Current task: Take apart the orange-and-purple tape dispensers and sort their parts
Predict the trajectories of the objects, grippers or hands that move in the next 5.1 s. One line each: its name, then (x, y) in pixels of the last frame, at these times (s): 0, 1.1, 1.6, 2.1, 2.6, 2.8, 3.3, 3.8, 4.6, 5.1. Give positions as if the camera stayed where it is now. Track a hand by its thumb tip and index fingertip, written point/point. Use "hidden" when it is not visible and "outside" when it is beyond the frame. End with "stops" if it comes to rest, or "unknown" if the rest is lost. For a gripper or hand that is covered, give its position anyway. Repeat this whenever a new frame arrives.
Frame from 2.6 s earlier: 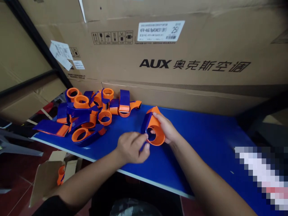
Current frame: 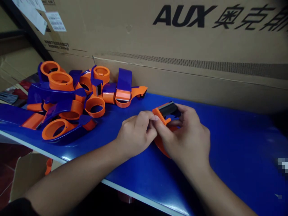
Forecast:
orange tape dispenser body: (163, 131) (174, 145) (179, 143) (176, 143) (172, 145) (179, 146) (173, 141) (178, 151) (179, 152) (178, 154)
purple curved cover: hidden hidden (137, 140) (138, 144) (140, 146) stops
small purple end cap: hidden hidden hidden hidden hidden hidden (153, 119) (158, 125) (155, 128) (152, 129)
silver metal blade: (165, 106) hidden hidden hidden (160, 111) (166, 108) (160, 109) (165, 115) (167, 118) (167, 119)
left hand: (150, 122)/(153, 118) (158, 120)/(162, 103) (144, 120)/(147, 118) (145, 121)/(142, 122) (153, 113)/(159, 107) (163, 123)/(165, 105) (167, 131)/(157, 110) (171, 138)/(160, 118) (162, 142)/(162, 122) (160, 145)/(162, 125)
right hand: (155, 117)/(170, 106) (169, 110)/(164, 116) (172, 108)/(159, 113) (170, 112)/(155, 116) (171, 117)/(156, 116) (183, 108)/(159, 118) (165, 117)/(159, 117) (167, 117)/(168, 123) (166, 120)/(169, 125) (165, 124)/(166, 125)

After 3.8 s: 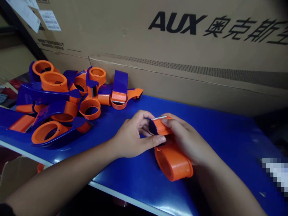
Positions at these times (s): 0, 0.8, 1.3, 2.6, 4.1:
orange tape dispenser body: (171, 153) (171, 154) (171, 156) (179, 157) (180, 159)
small purple end cap: (153, 127) (148, 130) (146, 132) (148, 138) (148, 138)
silver metal blade: (159, 118) (162, 121) (161, 122) (156, 122) (155, 124)
left hand: (165, 140)/(155, 121) (156, 145)/(156, 125) (154, 147)/(156, 127) (138, 125)/(147, 124) (149, 129)/(150, 129)
right hand: (161, 120)/(162, 125) (160, 123)/(163, 127) (159, 126)/(160, 127) (161, 122)/(159, 125) (160, 122)/(160, 127)

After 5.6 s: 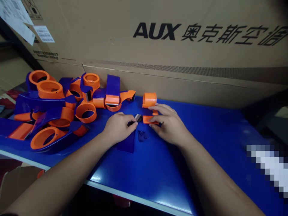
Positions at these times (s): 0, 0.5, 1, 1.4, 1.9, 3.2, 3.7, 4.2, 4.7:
orange tape dispenser body: (150, 107) (150, 107) (152, 107) (163, 114) (182, 112) hidden (199, 107) (206, 106) (205, 106)
silver metal blade: (136, 118) (135, 121) (141, 123) (147, 124) (147, 124) hidden hidden hidden (166, 112)
black plastic insert: (140, 119) (139, 121) (142, 121) (155, 124) (164, 111) (173, 101) (173, 99) (184, 101) (184, 101)
left hand: (136, 122)/(135, 121) (140, 126)/(140, 121) (147, 152)/(142, 124) (164, 159)/(162, 132) (194, 150)/(183, 122) (174, 114)/(172, 99) (176, 110)/(169, 97) (178, 114)/(180, 100) (164, 112)/(161, 112)
right hand: (152, 122)/(149, 122) (156, 119)/(152, 115) (151, 118)/(152, 114) (166, 117)/(172, 121) (184, 112)/(189, 117) unknown

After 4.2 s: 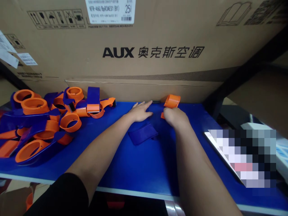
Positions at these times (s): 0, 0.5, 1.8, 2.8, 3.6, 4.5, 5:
orange tape dispenser body: (171, 104) (170, 104) (172, 104) (174, 103) (178, 101) (185, 101) (184, 102)
purple curved cover: (143, 134) (143, 134) (143, 134) (130, 110) (130, 106) stops
silver metal blade: hidden (140, 113) (144, 104) stops
left hand: (152, 112)/(152, 101) (140, 113)/(139, 113) (146, 103)/(145, 100) (134, 114)/(127, 116) (158, 133)/(152, 116) (155, 137)/(150, 132) (151, 134)/(150, 133)
right hand: (165, 109)/(165, 112) (158, 114)/(165, 115) (160, 114)/(165, 113) (160, 112)/(166, 111) (162, 109)/(170, 106) (164, 103)/(177, 100) (153, 137)/(152, 130)

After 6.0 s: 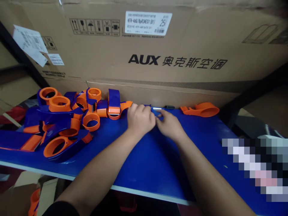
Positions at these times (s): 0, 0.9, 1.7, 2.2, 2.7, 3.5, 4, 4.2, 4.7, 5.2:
small purple end cap: (158, 115) (175, 119) stops
orange tape dispenser body: (114, 111) (138, 89) (162, 125) (161, 127) (155, 130) (159, 148) (162, 153) (164, 153) (161, 152) (163, 155)
purple curved cover: (114, 98) (128, 85) (152, 124) (150, 125) (151, 125) (149, 131) (149, 132) (157, 135) (163, 128) (158, 112)
left hand: (150, 113)/(149, 111) (135, 99)/(132, 79) (148, 131)/(150, 119) (149, 133)/(147, 121) (146, 133)/(148, 123) (145, 134)/(148, 125) (145, 136)/(147, 130) (146, 135)/(149, 129) (146, 136)/(149, 130) (147, 138)/(149, 133)
right hand: (155, 117)/(155, 111) (150, 125)/(161, 105) (151, 131)/(150, 117) (152, 132)/(148, 118) (151, 128)/(149, 121) (152, 129)/(155, 132) (159, 132)/(156, 135) (156, 128)/(157, 130) (167, 121)/(162, 120) (165, 106)/(166, 107)

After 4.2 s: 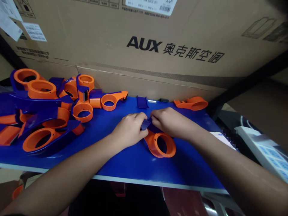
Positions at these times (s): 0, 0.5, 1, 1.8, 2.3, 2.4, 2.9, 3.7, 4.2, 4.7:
orange tape dispenser body: (160, 143) (157, 142) (158, 145) (157, 148) (158, 149) (158, 149) (158, 148) (151, 131) (156, 140) (155, 134)
purple curved cover: (153, 125) (158, 119) (154, 103) (143, 102) (142, 103) (142, 103) (142, 102) stops
left hand: (143, 126)/(146, 120) (142, 127)/(146, 121) (143, 129)/(146, 123) (144, 130)/(147, 125) (145, 131)/(146, 126) (145, 131)/(146, 125) (144, 131)/(146, 125) (137, 117)/(139, 112) (145, 127)/(146, 116) (142, 123)/(146, 112)
right hand: (153, 119)/(153, 121) (162, 113)/(158, 111) (161, 98)/(162, 98) (148, 100)/(148, 101) (141, 105)/(144, 104) (142, 106)/(146, 104) (137, 106)/(141, 100) (148, 122)/(141, 118) (146, 125)/(144, 121) (149, 121)/(147, 116)

